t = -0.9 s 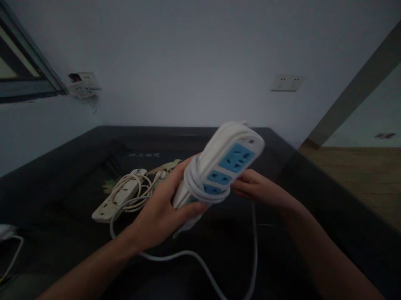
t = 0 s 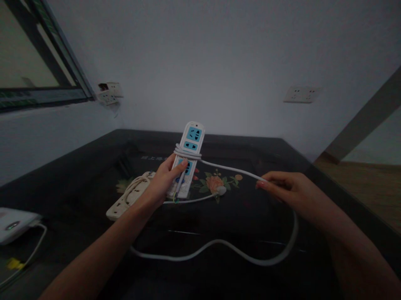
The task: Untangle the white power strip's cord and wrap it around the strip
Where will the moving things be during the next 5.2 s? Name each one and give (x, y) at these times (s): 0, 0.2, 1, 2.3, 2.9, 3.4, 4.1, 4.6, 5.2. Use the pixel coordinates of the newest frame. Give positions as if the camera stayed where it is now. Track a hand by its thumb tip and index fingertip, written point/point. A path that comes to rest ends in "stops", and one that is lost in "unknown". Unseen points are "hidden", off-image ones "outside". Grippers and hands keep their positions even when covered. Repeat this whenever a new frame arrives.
white power strip with blue sockets and cord: (187, 158) (197, 170) (237, 232) (227, 205) (216, 188) (216, 186) (216, 187) (230, 177) (226, 179)
left hand: (191, 161)/(191, 157) (200, 174)/(198, 163) (223, 251)/(226, 218) (225, 211)/(228, 206) (218, 188)/(217, 191) (216, 187)/(216, 195) (217, 190)/(215, 194) (220, 196)/(219, 184) (222, 199)/(218, 190)
right hand: (257, 183)/(258, 193) (247, 193)/(242, 197) (232, 211)/(236, 214) (236, 195)/(230, 188) (218, 199)/(214, 184) (216, 195)/(221, 187) (214, 198)/(219, 191) (227, 187)/(225, 179) (223, 191)/(221, 179)

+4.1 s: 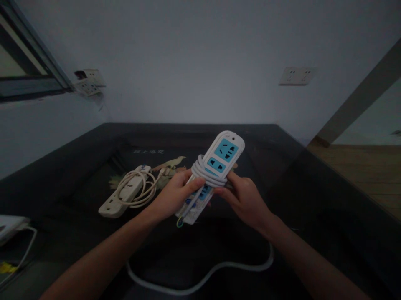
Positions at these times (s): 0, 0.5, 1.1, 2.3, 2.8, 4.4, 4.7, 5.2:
white power strip with blue sockets and cord: (209, 176) (223, 165) (220, 167) (154, 120) (194, 162) (242, 197) (197, 144) (177, 136)
left hand: (210, 179)/(209, 183) (213, 185)/(213, 173) (215, 188)/(211, 179) (156, 136)/(163, 137) (190, 175)/(190, 170) (217, 215)/(222, 169) (192, 171)/(187, 148) (177, 150)/(176, 140)
right hand: (208, 187)/(213, 180) (221, 175)/(219, 167) (216, 179)/(215, 168) (280, 166)/(276, 181) (274, 194)/(260, 187) unknown

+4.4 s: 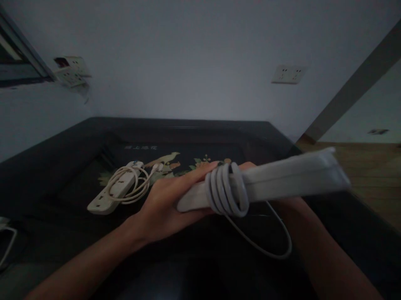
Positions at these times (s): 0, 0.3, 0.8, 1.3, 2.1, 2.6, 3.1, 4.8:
white power strip with blue sockets and cord: (235, 188) (191, 138) (171, 130) (207, 165) (240, 212) (253, 236) (217, 170) (167, 134)
left hand: (210, 206)/(216, 161) (186, 164)/(180, 141) (171, 144)/(169, 134) (198, 180)/(198, 160) (210, 222)/(224, 183) (218, 246)/(243, 202) (207, 196)/(210, 161) (151, 149)/(173, 142)

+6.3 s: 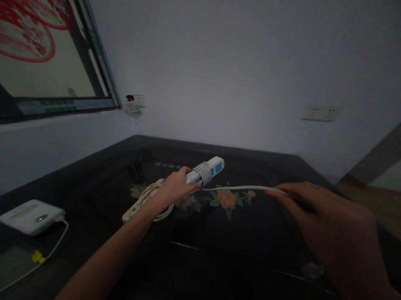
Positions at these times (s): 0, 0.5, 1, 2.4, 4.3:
white power strip with blue sockets and cord: (204, 173) (220, 180) (227, 187) (259, 212) (237, 206)
left hand: (199, 183)/(192, 173) (213, 190)/(212, 182) (216, 200)/(218, 182) (226, 231)/(233, 179) (216, 219)/(223, 195)

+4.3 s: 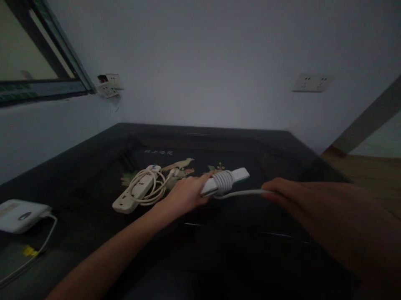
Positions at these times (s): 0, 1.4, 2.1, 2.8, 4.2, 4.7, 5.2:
white power strip with blue sockets and cord: (224, 182) (239, 172) (223, 151) (220, 154) (242, 176) (198, 144) (213, 162)
left hand: (206, 196)/(213, 174) (215, 201)/(219, 153) (206, 175)/(209, 160) (215, 175)/(206, 152) (221, 200)/(224, 160) (192, 153)/(187, 140) (206, 171)/(206, 159)
right hand: (266, 196)/(267, 203) (246, 202)/(238, 193) (243, 166)/(239, 168) (218, 176)/(221, 162) (225, 173)/(220, 167) (218, 188)/(217, 187) (215, 191)/(210, 187)

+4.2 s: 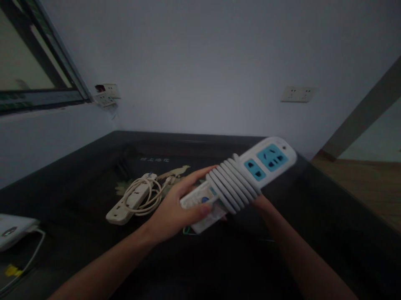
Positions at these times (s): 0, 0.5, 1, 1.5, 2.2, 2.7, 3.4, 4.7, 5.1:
white power strip with blue sockets and cord: (235, 183) (193, 153) (207, 170) (221, 177) (218, 166) (211, 165) (207, 158) (212, 161) (215, 161)
left hand: (214, 208)/(217, 169) (188, 162)/(183, 149) (202, 178)/(201, 167) (219, 194)/(215, 176) (215, 193)/(205, 158) (215, 205)/(202, 156) (200, 201)/(197, 149) (203, 203)/(199, 150) (207, 205)/(202, 154)
right hand: (220, 180)/(215, 175) (212, 196)/(212, 195) (209, 199)/(205, 195) (222, 177)/(221, 177) (226, 187)/(228, 183) (220, 191)/(217, 191) (224, 195)/(211, 188) (208, 202)/(220, 193) (206, 197)/(224, 194)

